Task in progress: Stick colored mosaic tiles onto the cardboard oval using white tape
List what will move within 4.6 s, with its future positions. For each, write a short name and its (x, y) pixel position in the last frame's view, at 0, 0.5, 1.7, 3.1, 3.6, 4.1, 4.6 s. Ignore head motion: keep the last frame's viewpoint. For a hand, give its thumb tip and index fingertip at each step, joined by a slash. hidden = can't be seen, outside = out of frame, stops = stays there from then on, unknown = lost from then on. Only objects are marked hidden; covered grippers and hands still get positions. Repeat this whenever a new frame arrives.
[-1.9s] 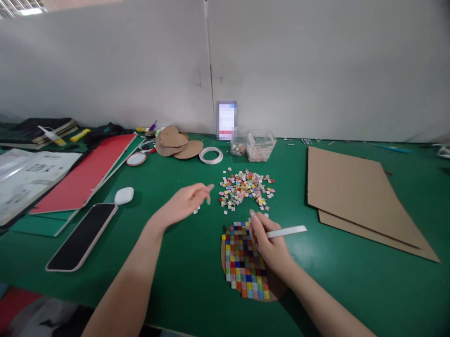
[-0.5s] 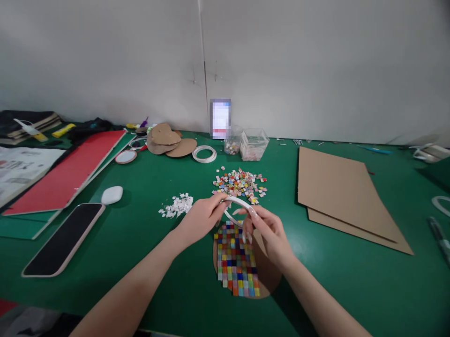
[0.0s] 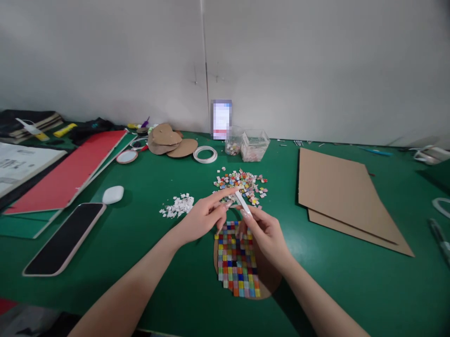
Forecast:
white tape roll: (242, 205) (237, 212) (234, 216) (239, 215) (247, 226) (249, 229) (258, 217)
left hand: (227, 207)/(239, 191) (217, 188)/(215, 194) (225, 197)/(226, 208) (201, 179)/(198, 178) (239, 214)/(244, 208) (245, 223)/(237, 208) (242, 229)/(239, 234)
right hand: (243, 215)/(234, 209) (241, 220)/(234, 223) (237, 222)/(230, 226) (245, 223)/(239, 229) (243, 214)/(246, 243) (242, 219)/(245, 242) (246, 211)/(250, 232)

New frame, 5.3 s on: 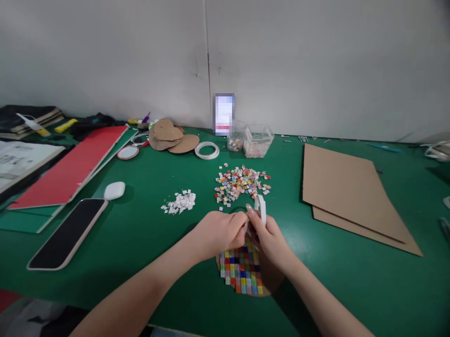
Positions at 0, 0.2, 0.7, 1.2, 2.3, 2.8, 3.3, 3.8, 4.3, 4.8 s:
white tape roll: (260, 214) (261, 214) (261, 214) (260, 214) (261, 214) (262, 214) (264, 213) (263, 213) (258, 215) (255, 222)
left hand: (241, 225)/(240, 232) (241, 225)/(240, 231) (242, 228)/(238, 233) (237, 227)/(238, 233) (238, 229)/(237, 229) (238, 225)/(236, 230) (239, 225)/(236, 231) (237, 227)/(235, 233) (230, 221)/(231, 226) (223, 209)/(224, 212)

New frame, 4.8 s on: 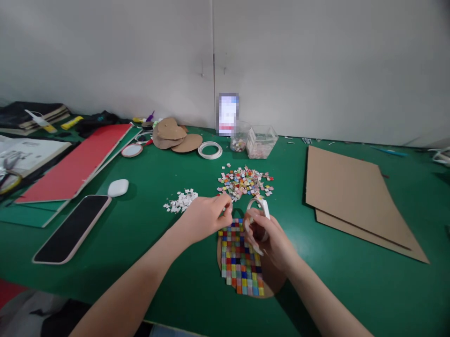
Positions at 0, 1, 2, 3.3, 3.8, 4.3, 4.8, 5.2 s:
white tape roll: (258, 223) (258, 224) (259, 223) (260, 222) (262, 213) (262, 211) (267, 209) (266, 210)
left hand: (226, 208)/(226, 212) (196, 194)/(193, 200) (189, 194)/(193, 196) (185, 187)/(191, 191) (230, 197)/(220, 211) (242, 213)/(231, 226) (218, 227)/(208, 244) (220, 231)/(215, 243)
right hand: (250, 212)/(251, 226) (253, 213)/(250, 229) (250, 215)/(253, 229) (251, 214)/(256, 230) (255, 210)/(244, 222) (254, 210)/(250, 230) (250, 207)/(243, 222) (249, 207)/(242, 223)

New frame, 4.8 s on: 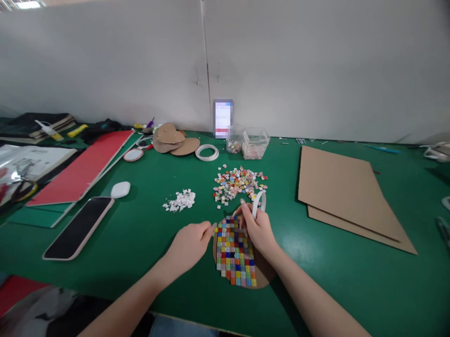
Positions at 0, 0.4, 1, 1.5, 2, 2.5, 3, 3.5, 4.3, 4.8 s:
white tape roll: (259, 205) (258, 206) (258, 206) (257, 206) (258, 207) (257, 206) (257, 205) (260, 204) (276, 202) (270, 204)
left hand: (213, 223)/(204, 239) (215, 228)/(211, 239) (212, 231)/(212, 238) (214, 218)/(209, 225) (214, 216)/(212, 224) (208, 217)/(207, 224) (209, 215)/(206, 225) (210, 220)/(210, 230) (219, 201)/(212, 212) (222, 198)/(217, 212)
right hand: (242, 203)/(236, 218) (241, 204)/(236, 219) (241, 205)/(237, 220) (240, 205)/(236, 220) (240, 205)/(237, 220) (240, 204)/(237, 220) (240, 204)/(237, 220) (243, 203)/(238, 218) (261, 196)/(252, 209) (254, 200)/(246, 212)

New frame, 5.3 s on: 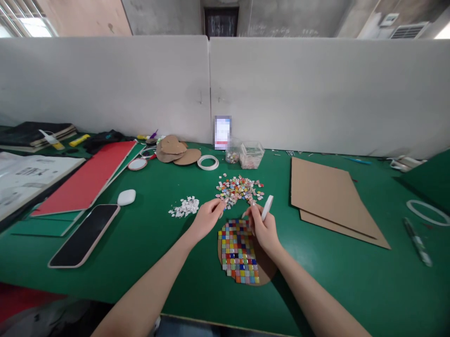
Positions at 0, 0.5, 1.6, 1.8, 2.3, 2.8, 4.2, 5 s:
white tape roll: (267, 208) (268, 205) (282, 199) (285, 200) (278, 200) (272, 198) (271, 194) (280, 194)
left hand: (225, 201)/(219, 216) (225, 207)/(216, 213) (219, 200)/(221, 202) (218, 199)/(219, 199) (221, 202)/(222, 203) (221, 203)/(222, 205) (218, 203)/(220, 200) (212, 201)/(215, 192)
right hand: (253, 205)/(246, 217) (255, 203)/(249, 215) (269, 193)/(265, 189) (259, 198)/(266, 187) (255, 200)/(257, 192) (256, 200)/(255, 198) (263, 197)/(259, 189) (271, 195)/(270, 187)

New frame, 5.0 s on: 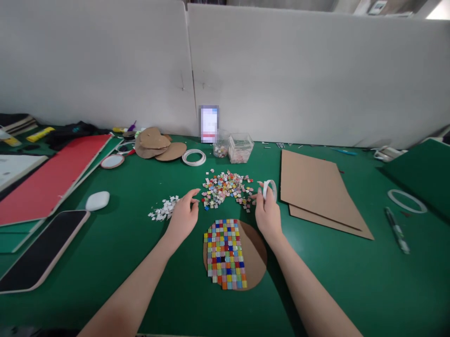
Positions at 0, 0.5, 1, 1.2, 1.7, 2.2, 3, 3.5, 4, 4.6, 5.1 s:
white tape roll: (269, 191) (260, 192) (268, 191) (268, 191) (271, 191) (270, 190) (259, 194) (265, 193) (273, 189) (272, 192) (277, 191)
left hand: (197, 202)/(201, 191) (204, 201)/(208, 190) (209, 198)/(208, 195) (214, 195)/(211, 196) (207, 189)/(208, 197) (207, 184)/(207, 184) (212, 192)/(212, 188) (206, 188)/(207, 185) (204, 186)/(207, 183) (200, 187)/(203, 185) (200, 189)/(204, 186)
right hand: (260, 192)/(259, 184) (252, 194)/(251, 184) (260, 192)/(259, 182) (260, 192)/(259, 183) (261, 192)/(260, 183) (259, 191)/(261, 183) (246, 200)/(248, 184) (250, 196)/(256, 181) (260, 189)/(268, 177) (255, 197)/(258, 185) (255, 196)/(256, 188)

